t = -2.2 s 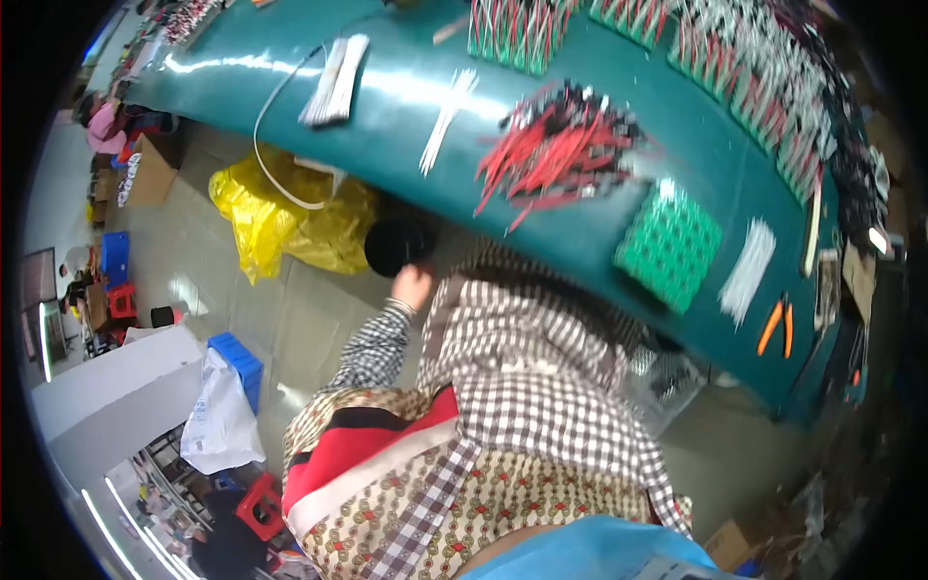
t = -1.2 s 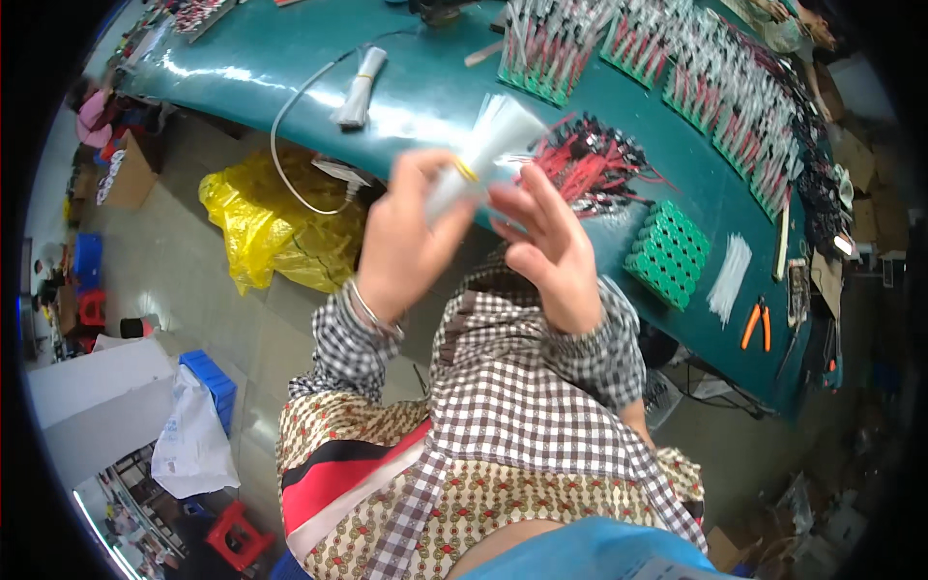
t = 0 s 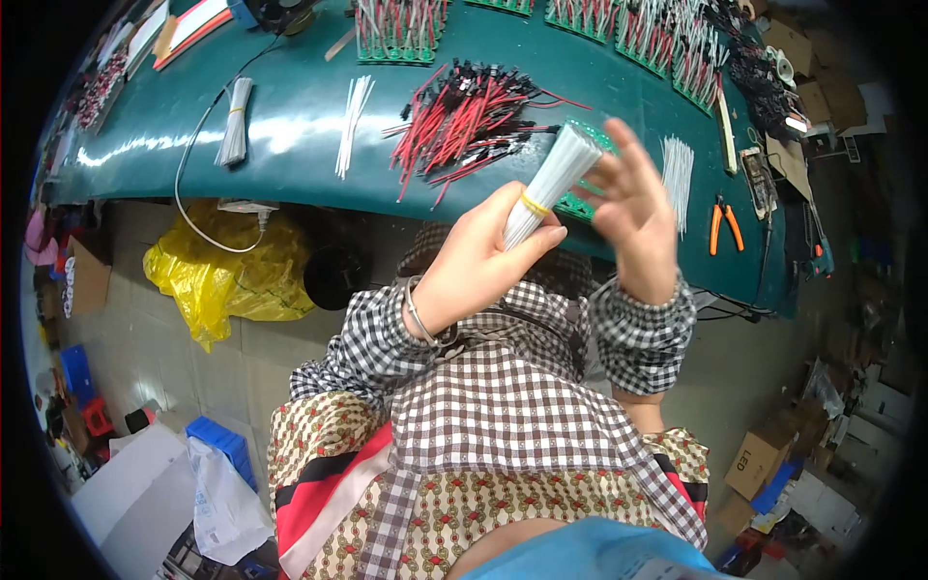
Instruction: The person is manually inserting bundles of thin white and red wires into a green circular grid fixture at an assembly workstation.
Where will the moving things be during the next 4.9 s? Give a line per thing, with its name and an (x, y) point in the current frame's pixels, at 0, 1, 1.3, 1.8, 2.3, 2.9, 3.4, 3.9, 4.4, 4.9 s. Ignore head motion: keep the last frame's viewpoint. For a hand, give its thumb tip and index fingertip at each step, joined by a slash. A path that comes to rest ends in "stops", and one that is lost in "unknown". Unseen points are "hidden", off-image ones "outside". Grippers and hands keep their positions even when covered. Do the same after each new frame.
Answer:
large bundle of white wires: (545, 191) (562, 223) (560, 226) (549, 207) (552, 203) (552, 206) (571, 208) (589, 195) (606, 211) (291, 156)
yellow rubber band: (532, 204) (574, 199) (573, 199) (554, 196) (557, 182) (555, 184) (568, 218) (588, 203) (638, 182) (710, 183)
left hand: (566, 233)/(549, 217) (529, 195)/(578, 229) (527, 195)/(580, 228) (567, 216)/(585, 221) (583, 219)/(593, 214) (575, 213)/(587, 213) (580, 261)/(584, 227) (590, 246)/(602, 232) (600, 263)/(612, 249) (300, 182)/(288, 175)
right hand: (583, 205)/(610, 123) (600, 172)/(574, 147) (599, 171)/(571, 149) (578, 159)/(572, 129) (583, 191)/(584, 176) (583, 187)/(585, 175) (592, 221)/(596, 207) (602, 210)/(614, 193) (649, 182)/(663, 172) (733, 179)/(734, 180)

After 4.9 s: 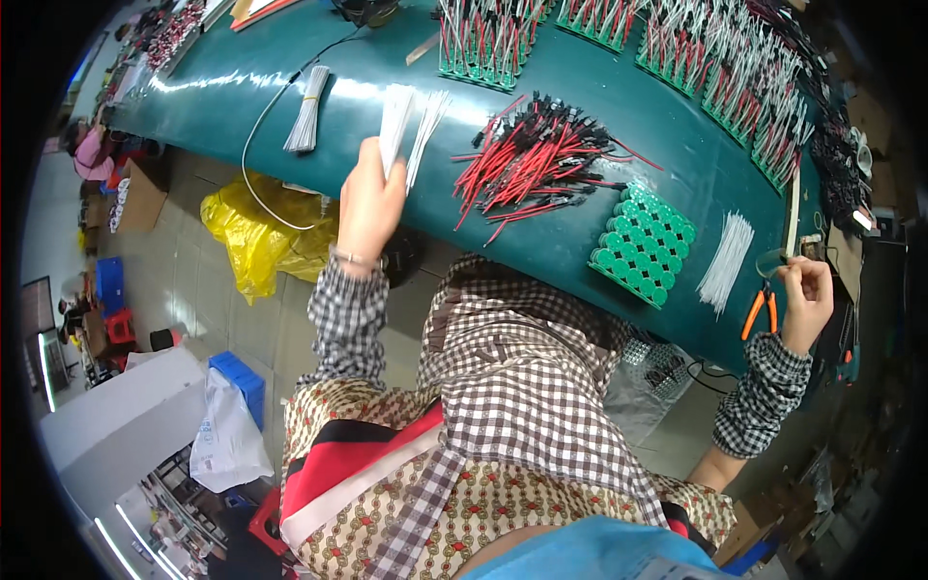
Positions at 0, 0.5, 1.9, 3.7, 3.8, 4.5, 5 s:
large bundle of white wires: (392, 130) (395, 123) (443, 116) stops
yellow rubber band: (773, 262) (807, 254) hidden hidden hidden hidden hidden
left hand: (399, 160)/(387, 149) (395, 144)/(369, 132) (808, 400)/(816, 380) (795, 503)/(821, 463) (777, 561)/(808, 540) (677, 385)/(696, 345) unknown
right hand: (794, 265)/(794, 266) (810, 255)/(806, 249) (875, 206)/(875, 202) (679, 101)/(690, 68) (839, 224)/(840, 213) (693, 339)/(752, 292) (349, 404)/(352, 382)

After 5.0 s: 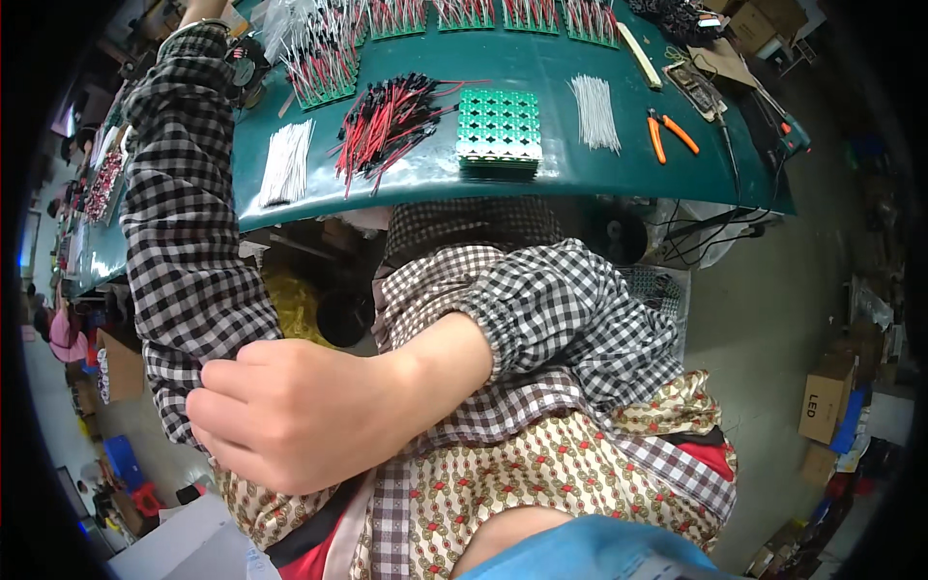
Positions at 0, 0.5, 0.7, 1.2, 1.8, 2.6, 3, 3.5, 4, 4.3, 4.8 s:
green circular grid board stack: (499, 130) (499, 130) (499, 130) (499, 130) (499, 130) (499, 130) (499, 130) (499, 130) (499, 130) (499, 130) (490, 157)
small bunch of white wires: hidden hidden hidden hidden hidden hidden (253, 209) (236, 216) (373, 200) (392, 156) (458, 160)
small bunch of grey-white wires: hidden hidden hidden hidden hidden (663, 140) (672, 150) (684, 139) (633, 140) (625, 137) (624, 147)
right hand: (239, 453)/(224, 427) (329, 459)/(290, 450) (413, 331)/(386, 295) (631, 154)/(647, 163) (661, 168)/(663, 178) (661, 165)/(660, 168) (665, 165)/(663, 170) (676, 147)/(669, 142) (601, 160)/(601, 157) (612, 163)/(598, 165) (616, 166)/(597, 173)

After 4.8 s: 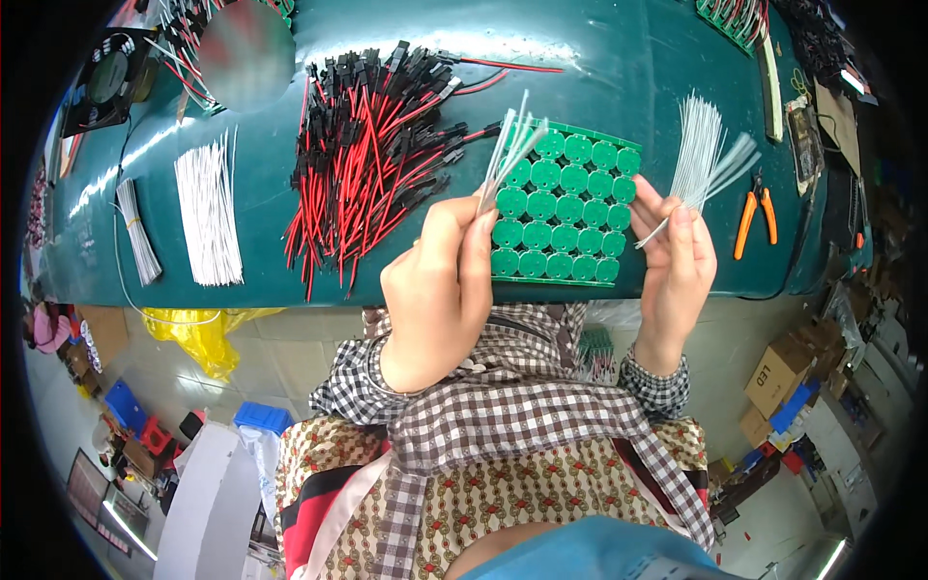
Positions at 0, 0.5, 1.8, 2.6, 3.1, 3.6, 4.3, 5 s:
small bunch of white wires: (503, 162) (469, 165) (408, 120) (408, 108) (439, 101) (459, 119) (486, 114) (486, 109)
small bunch of grey-white wires: (699, 191) (682, 198) (639, 114) (624, 107) (562, 89) (564, 91) (647, 117) (601, 97)
left hand: (483, 220)/(478, 206) (472, 224)/(467, 219) (467, 168)/(453, 164) (463, 156)/(450, 149) (477, 153)/(459, 147) (473, 175)/(470, 154) (486, 171)/(479, 153) (506, 156)/(487, 154)
right hand: (683, 210)/(658, 205) (666, 214)/(641, 218) (567, 156)/(574, 143) (548, 153)/(555, 139) (533, 151)/(540, 117) (553, 135)/(548, 102) (573, 150)/(584, 138) (563, 151)/(575, 126)

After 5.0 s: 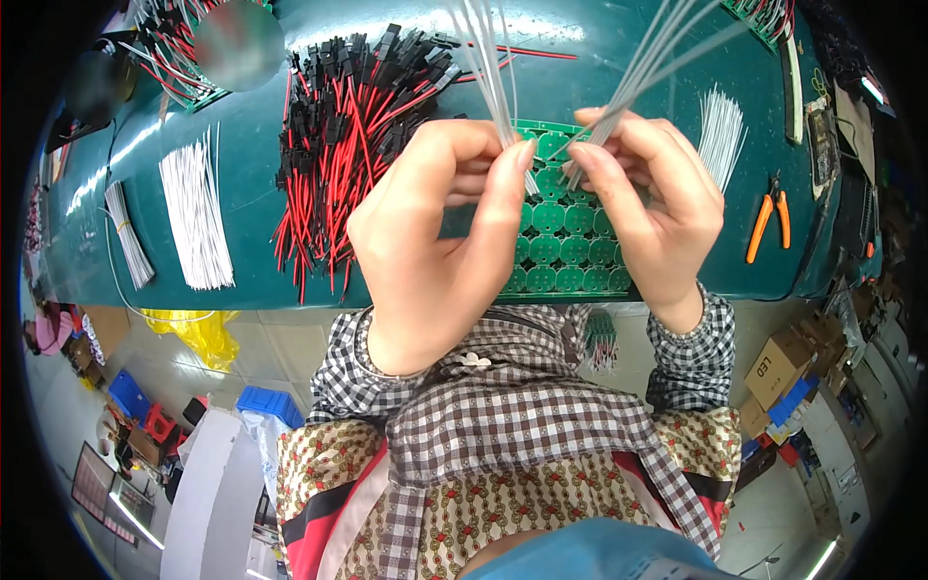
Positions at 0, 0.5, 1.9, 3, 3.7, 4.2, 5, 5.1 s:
small bunch of white wires: (496, 99) (568, 87) (527, 96) (567, 107) (581, 113) (572, 102) (627, 105) (610, 109)
small bunch of grey-white wires: (626, 90) (689, 110) hidden (663, 108) (718, 149) (674, 119) (699, 121) (749, 158)
left hand: (517, 154)/(496, 151) (531, 144)/(524, 125) (538, 156)/(526, 146) (560, 160)/(551, 139) (575, 165)/(567, 153) (574, 156)/(564, 147) (587, 157)/(588, 141) (578, 162)/(580, 142)
right hand: (582, 149)/(596, 121) (623, 138)/(634, 118) unknown

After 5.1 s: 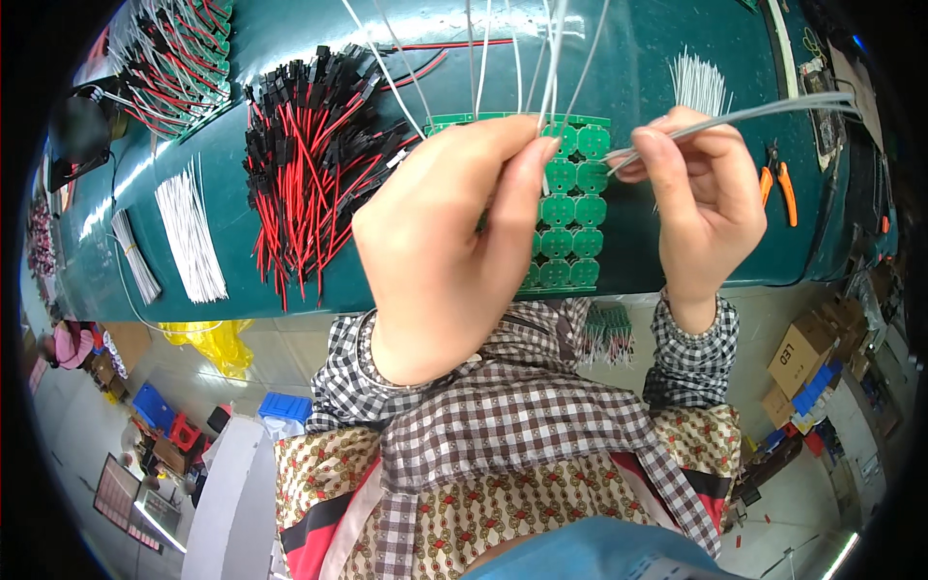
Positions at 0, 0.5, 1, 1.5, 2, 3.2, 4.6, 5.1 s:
small bunch of white wires: (551, 87) (544, 91) (550, 86) (556, 80) (613, 92) (215, 199) hidden hidden
small bunch of grey-white wires: (725, 120) (720, 122) (717, 122) (647, 87) (653, 80) hidden hidden hidden
bunch of red and black connector wires: hidden hidden hidden hidden hidden hidden (325, 92) (111, 270)
left hand: (523, 149)/(521, 128) (545, 160)/(534, 148) (554, 150)/(543, 143) (557, 143)/(547, 135) (574, 147)/(574, 134) (221, 234)/(222, 235) (329, 93)/(309, 78) (113, 245)/(115, 197)
right hand: (634, 135)/(651, 128) (618, 136)/(636, 129) (615, 133)/(635, 126) (603, 140)/(626, 105) (611, 135)/(630, 120) (744, 165)/(747, 154) (725, 184)/(723, 165) (712, 200)/(708, 182)

